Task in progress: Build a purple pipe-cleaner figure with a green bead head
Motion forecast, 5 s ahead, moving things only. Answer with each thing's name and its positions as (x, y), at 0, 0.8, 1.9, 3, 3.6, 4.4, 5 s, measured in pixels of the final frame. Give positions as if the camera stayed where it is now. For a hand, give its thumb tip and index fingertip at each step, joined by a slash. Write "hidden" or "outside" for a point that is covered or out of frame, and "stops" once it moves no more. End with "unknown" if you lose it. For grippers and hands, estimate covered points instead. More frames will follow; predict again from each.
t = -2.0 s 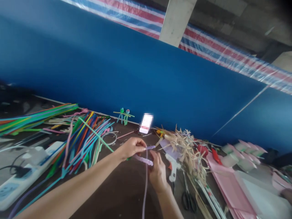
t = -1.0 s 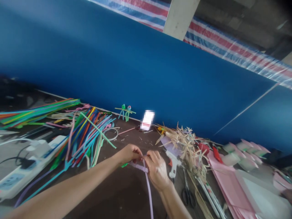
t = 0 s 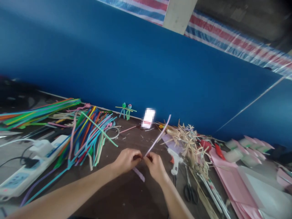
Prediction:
purple pipe-cleaner figure with green bead head: (138, 170) (138, 171) (136, 168) (126, 164) (112, 163) (121, 166) (134, 175)
left hand: (140, 159)/(142, 160) (138, 160)/(140, 161) (141, 162)/(141, 165) (126, 152)/(126, 156) (110, 150)/(110, 151) (125, 151)/(125, 155) (142, 164)/(142, 166)
right hand: (145, 157)/(144, 161) (144, 160)/(141, 161) (146, 161)/(143, 162) (128, 150)/(127, 152) (108, 150)/(110, 148) (127, 150)/(125, 152) (147, 161)/(143, 164)

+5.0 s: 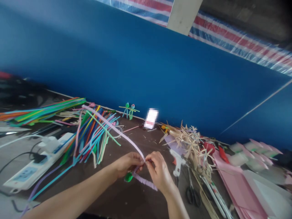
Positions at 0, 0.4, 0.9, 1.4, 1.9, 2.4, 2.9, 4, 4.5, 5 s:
purple pipe-cleaner figure with green bead head: (137, 174) (137, 174) (141, 171) (137, 174) (135, 175) (141, 175) (143, 168) (128, 152) (111, 146) (109, 145)
left hand: (144, 163)/(144, 165) (145, 165)/(143, 167) (141, 164)/(143, 166) (143, 166)/(142, 170) (142, 167)/(141, 171) (140, 167)/(142, 170) (141, 164)/(144, 167) (131, 153)/(133, 154) (116, 152)/(117, 150) (117, 152)/(117, 150)
right hand: (149, 161)/(146, 163) (149, 163)/(146, 164) (148, 164)/(146, 164) (148, 165)/(145, 167) (147, 166)/(145, 168) (149, 166)/(146, 168) (149, 164)/(147, 166) (138, 149)/(137, 152) (118, 146)/(120, 148) (117, 145)/(117, 146)

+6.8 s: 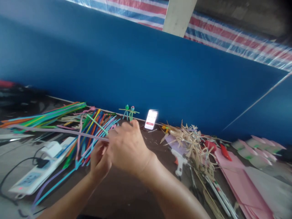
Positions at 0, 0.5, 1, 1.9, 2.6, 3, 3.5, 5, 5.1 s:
purple pipe-cleaner figure with green bead head: (105, 140) (143, 165) (148, 175) (145, 171) (147, 166) (143, 170) (141, 183) (143, 178) (143, 182)
left hand: (111, 146)/(114, 145) (147, 161)/(143, 163) (150, 172)/(146, 174) (142, 168)/(141, 172) (144, 163)/(145, 166) (142, 168)/(141, 171) (145, 174)/(147, 174) (145, 168)/(145, 172) (145, 171)/(147, 174)
right hand: (112, 143)/(113, 143) (153, 162)/(144, 148) (160, 171)/(149, 165) (155, 172)/(151, 175) (150, 172)/(146, 170) (152, 170)/(149, 172) (152, 168)/(148, 169) (154, 172)/(152, 174) (156, 169)/(154, 171)

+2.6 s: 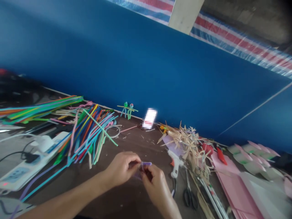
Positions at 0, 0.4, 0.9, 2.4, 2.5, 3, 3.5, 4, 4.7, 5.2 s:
purple pipe-cleaner figure with green bead head: (142, 167) (138, 171) (135, 184) (138, 179) (137, 183) (140, 176) (137, 171) (121, 148) (134, 157) (134, 162)
left hand: (140, 164)/(141, 167) (137, 168)/(136, 172) (140, 175)/(142, 175) (140, 168)/(140, 173) (140, 172)/(142, 175) (140, 165)/(141, 168) (141, 169)/(140, 173) (129, 140)/(132, 140) (141, 150)/(143, 150) (143, 152)/(147, 151)
right hand: (145, 173)/(141, 171) (148, 171)/(144, 173) (147, 169)/(144, 169) (150, 173)/(147, 175) (152, 171)/(149, 172) (144, 178)/(142, 187) (148, 175)/(145, 178) (165, 179)/(164, 173) (173, 183)/(168, 179) (147, 180)/(144, 178)

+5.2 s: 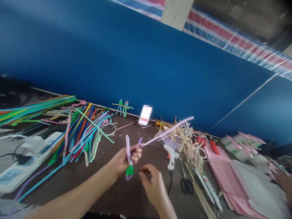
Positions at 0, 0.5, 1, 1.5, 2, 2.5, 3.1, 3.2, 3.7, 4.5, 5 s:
purple pipe-cleaner figure with green bead head: (130, 157) (131, 163) (133, 168) (140, 178) (138, 179) (139, 178) (140, 177) (142, 178) (141, 176) (133, 175) (132, 175)
left hand: (139, 146)/(142, 146) (142, 152)/(144, 152) (143, 158)/(142, 162) (142, 167)/(143, 171) (144, 166)/(143, 170) (140, 165)/(139, 170) (141, 164)/(143, 166) (141, 165)/(143, 168) (140, 164)/(141, 167) (144, 163)/(143, 171) (143, 167)/(143, 169)
right hand: (143, 172)/(141, 171) (153, 171)/(149, 168) (152, 167)/(147, 161) (150, 165)/(147, 166) (150, 166)/(146, 169) (150, 167)/(146, 169) (146, 169)/(142, 168) (145, 169)/(143, 164) (144, 164)/(143, 172) (143, 163)/(142, 173) (143, 164)/(142, 175)

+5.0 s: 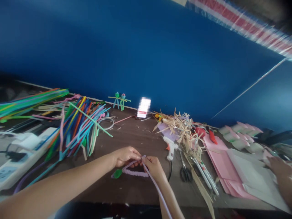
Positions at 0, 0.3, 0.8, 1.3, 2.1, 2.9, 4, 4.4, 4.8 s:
purple pipe-cleaner figure with green bead head: (132, 167) (132, 167) (131, 167) (132, 165) (139, 162) (141, 164) (138, 167) (140, 164) (138, 165)
left hand: (142, 159)/(143, 161) (141, 158)/(140, 159) (141, 159)/(139, 160) (141, 158)/(139, 159) (139, 160)/(139, 161) (145, 158)/(145, 161) (143, 154)/(142, 157) (140, 154)/(141, 157) (140, 152)/(142, 155)
right hand: (142, 156)/(142, 167) (143, 160)/(143, 155) (144, 162)/(140, 157) (143, 162)/(141, 156) (145, 154)/(147, 162) (145, 152)/(145, 152) (146, 156)/(144, 158) (144, 154)/(144, 162) (143, 156)/(141, 159)

